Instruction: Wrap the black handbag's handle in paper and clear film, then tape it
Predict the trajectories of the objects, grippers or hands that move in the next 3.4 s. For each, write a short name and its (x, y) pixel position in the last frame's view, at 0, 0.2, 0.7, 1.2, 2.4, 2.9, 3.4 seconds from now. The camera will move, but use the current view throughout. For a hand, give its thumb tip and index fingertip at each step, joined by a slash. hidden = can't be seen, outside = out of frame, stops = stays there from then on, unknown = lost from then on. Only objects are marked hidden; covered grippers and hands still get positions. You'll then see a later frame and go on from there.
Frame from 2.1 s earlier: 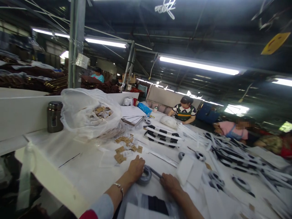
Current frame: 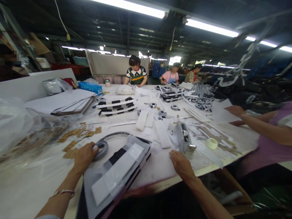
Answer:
right hand: (173, 157)/(169, 153) (174, 157)/(170, 156) (175, 154)/(173, 157) (170, 146)/(169, 144) (163, 147)/(161, 143) (166, 146)/(164, 144) (167, 136)/(165, 136)

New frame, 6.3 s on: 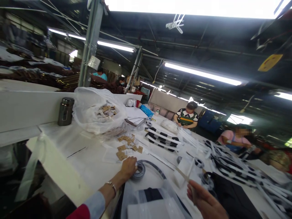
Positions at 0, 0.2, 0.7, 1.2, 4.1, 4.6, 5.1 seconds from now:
black handbag wrapped in foam and film with coiled strap: (151, 201) (150, 201) outside outside hidden hidden outside
narrow white paper strip: hidden (170, 169) (143, 160) (138, 170) hidden hidden (139, 165)
left hand: (134, 166)/(135, 163) (135, 166)/(136, 163) (136, 166)/(136, 163) (136, 166)/(137, 163) (142, 164)/(139, 165) (140, 166)/(135, 165) (141, 167)/(137, 168)

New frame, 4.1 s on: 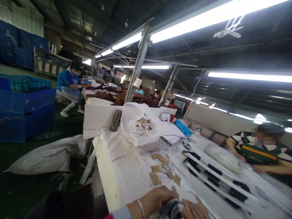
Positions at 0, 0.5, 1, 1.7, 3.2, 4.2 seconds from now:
narrow white paper strip: hidden hidden (179, 203) (185, 210) outside outside
left hand: (182, 202)/(177, 202) (181, 205)/(173, 199) (182, 207)/(177, 206) (184, 218)/outside outside outside

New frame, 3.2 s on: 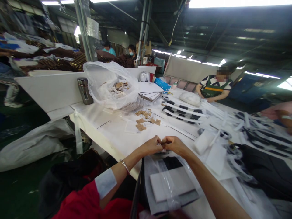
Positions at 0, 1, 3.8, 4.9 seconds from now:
narrow white paper strip: (162, 145) (161, 146) (154, 137) (152, 138)
left hand: (163, 150)/(160, 145) (160, 146)/(160, 143) (156, 138)/(153, 140) (153, 134)/(153, 141)
right hand: (163, 147)/(163, 146) (165, 142)/(161, 146) (185, 154)/(185, 159) (154, 138)/(157, 144)

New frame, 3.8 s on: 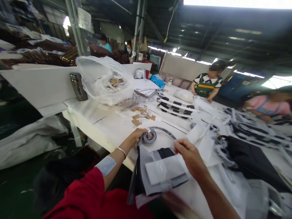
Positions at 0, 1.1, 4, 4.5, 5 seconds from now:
black handbag wrapped in foam and film with coiled strap: (162, 170) (162, 170) (165, 167) (163, 161) (161, 156)
left hand: (150, 131)/(148, 134) (148, 128)/(148, 135) (144, 126)/(147, 133) (148, 128)/(147, 133) (148, 129)/(147, 132)
right hand: (176, 144)/(176, 148) (149, 132)/(151, 137) unknown

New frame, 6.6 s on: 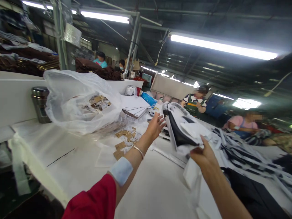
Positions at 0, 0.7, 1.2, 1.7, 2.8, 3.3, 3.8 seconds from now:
black handbag wrapped in foam and film with coiled strap: (185, 129) (169, 124) (169, 122) (170, 121) (174, 120) stops
black handbag with gold clasp: (255, 196) (255, 196) (255, 196) (255, 196) (266, 209) outside outside
left hand: (157, 114)/(163, 116) (169, 186)/(170, 181) (169, 185)/(170, 181) (166, 178)/(171, 179) (167, 176)/(170, 176) (166, 177)/(169, 178) (160, 173)/(160, 166)
right hand: (196, 137)/(197, 137) (179, 122)/(178, 127) (177, 122)/(174, 126) (178, 122)/(175, 127) (262, 200)/(260, 200) outside outside

